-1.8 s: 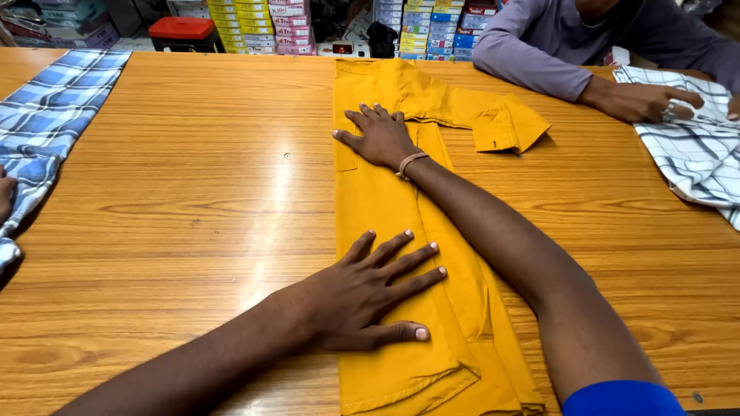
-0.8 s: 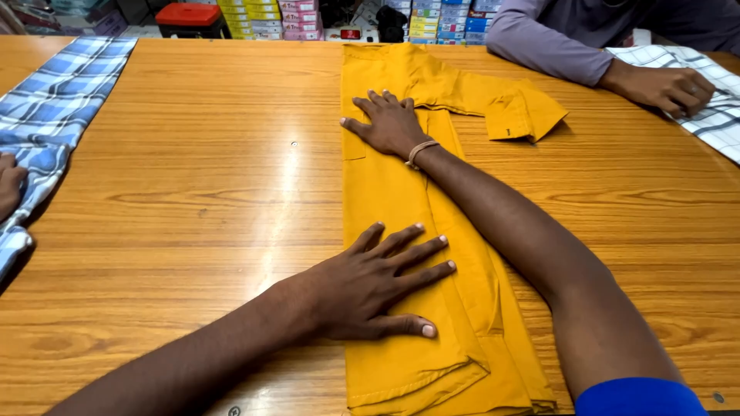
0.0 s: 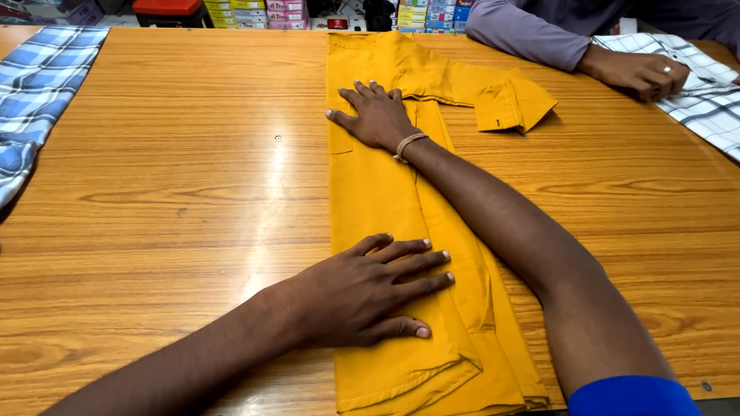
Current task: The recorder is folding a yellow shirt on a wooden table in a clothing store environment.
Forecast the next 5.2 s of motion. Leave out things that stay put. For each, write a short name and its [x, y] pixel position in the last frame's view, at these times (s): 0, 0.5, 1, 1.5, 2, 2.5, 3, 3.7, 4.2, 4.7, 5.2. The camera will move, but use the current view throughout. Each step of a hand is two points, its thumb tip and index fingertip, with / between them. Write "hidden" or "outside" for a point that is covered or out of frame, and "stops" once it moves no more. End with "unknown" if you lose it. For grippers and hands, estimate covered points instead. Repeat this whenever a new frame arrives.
left hand: [426, 339]/[448, 275] [427, 340]/[447, 275] [442, 309]/[493, 258] [402, 225]/[460, 198] [387, 216]/[457, 192] [388, 219]/[452, 186] [391, 232]/[457, 196] [357, 214]/[421, 191] [400, 246]/[467, 208] [408, 263]/[475, 220] [417, 271]/[481, 231]

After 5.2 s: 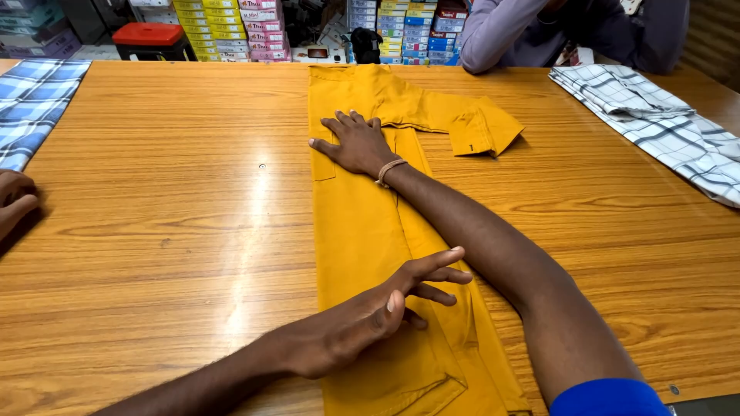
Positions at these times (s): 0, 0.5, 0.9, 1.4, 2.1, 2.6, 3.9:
left hand: [397, 294]/[457, 251] [399, 305]/[463, 269] [381, 302]/[477, 326] [362, 293]/[474, 378] [418, 361]/[429, 281] [407, 397]/[460, 326] [418, 369]/[464, 339]
right hand: [311, 144]/[324, 121] [311, 145]/[323, 121] [312, 145]/[324, 122] [314, 145]/[326, 122] [312, 146]/[324, 119] [333, 192]/[330, 154] [372, 222]/[355, 174]

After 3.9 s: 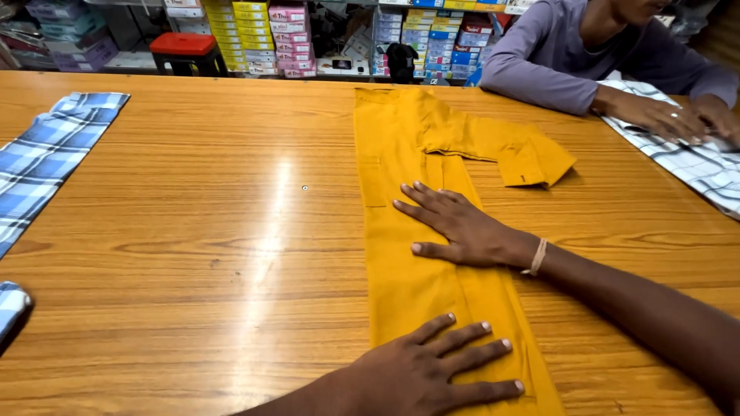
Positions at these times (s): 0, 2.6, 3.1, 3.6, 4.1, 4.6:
left hand: [465, 414]/[517, 386] outside [479, 363]/[475, 290] [490, 390]/[474, 291] [490, 387]/[474, 291] [482, 386]/[470, 295]
right hand: [413, 250]/[397, 200] [388, 184]/[384, 152] [394, 185]/[390, 154] [394, 186]/[391, 155] [394, 183]/[390, 151] [397, 171]/[423, 140]

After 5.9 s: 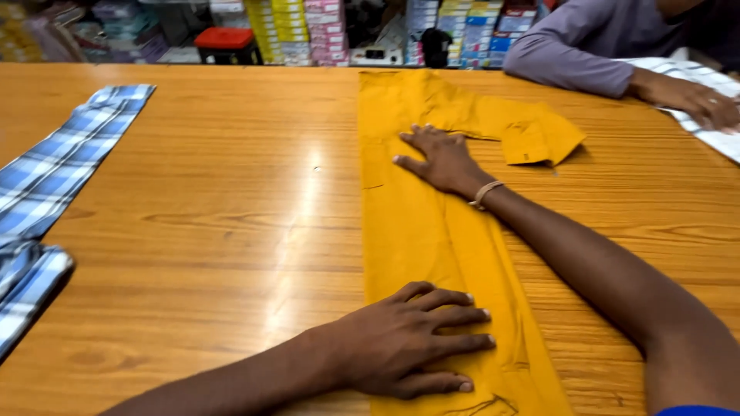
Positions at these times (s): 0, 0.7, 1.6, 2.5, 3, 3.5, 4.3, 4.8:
yellow long-sleeved shirt: [437, 235] [437, 235] [437, 235] [443, 226] [445, 239] [454, 232] [448, 234] [431, 213]
left hand: [465, 394]/[490, 343] [440, 322]/[442, 256] [440, 364]/[471, 303] [455, 365]/[481, 300] [437, 241]/[440, 229] [446, 288]/[448, 237] [429, 279]/[405, 279] [445, 344]/[422, 331]
right hand: [398, 160]/[405, 134] [397, 161]/[404, 134] [403, 150]/[413, 137] [566, 139]/[574, 136] [495, 214]/[504, 208] [499, 260]/[512, 263] [494, 254]/[492, 241] [493, 216]/[479, 208]

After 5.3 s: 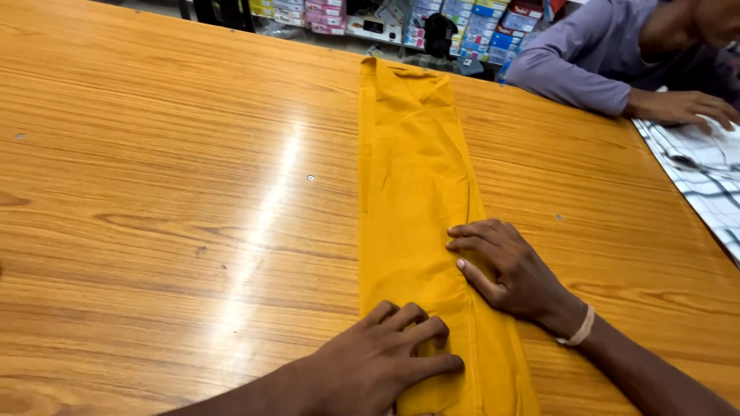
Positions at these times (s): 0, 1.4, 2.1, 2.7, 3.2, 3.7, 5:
yellow long-sleeved shirt: [428, 257] [411, 271] stops
left hand: [432, 415]/[456, 367] outside/[462, 379] outside/[428, 368] [425, 407]/[438, 320] [433, 398]/[442, 312] [435, 405]/[444, 318] [415, 344]/[423, 290]
right hand: [462, 267]/[454, 247] [377, 124]/[381, 101] [377, 131]/[388, 105] [378, 147]/[386, 121] [380, 125]/[393, 93] [378, 230]/[377, 187] [381, 179]/[397, 143]

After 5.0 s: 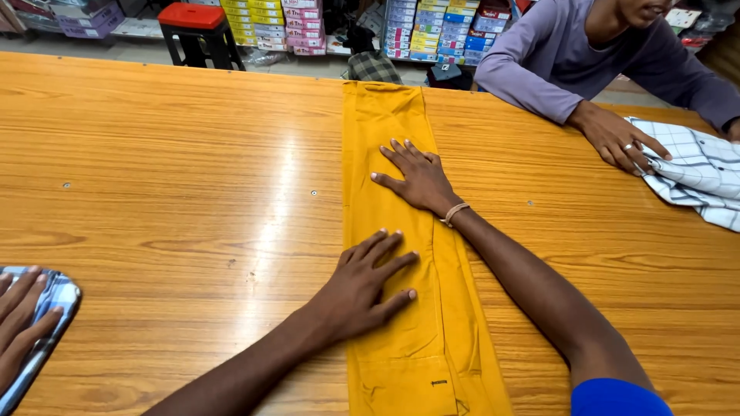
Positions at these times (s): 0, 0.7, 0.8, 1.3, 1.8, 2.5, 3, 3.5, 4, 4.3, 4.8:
left hand: [415, 302]/[418, 262] [433, 353]/[442, 289] [433, 355]/[444, 293] [412, 298]/[413, 252] [428, 345]/[436, 283] [422, 317]/[427, 264] [444, 391]/[468, 331] [423, 323]/[428, 271] [426, 333]/[430, 271] [427, 340]/[433, 277] [436, 309]/[445, 251]

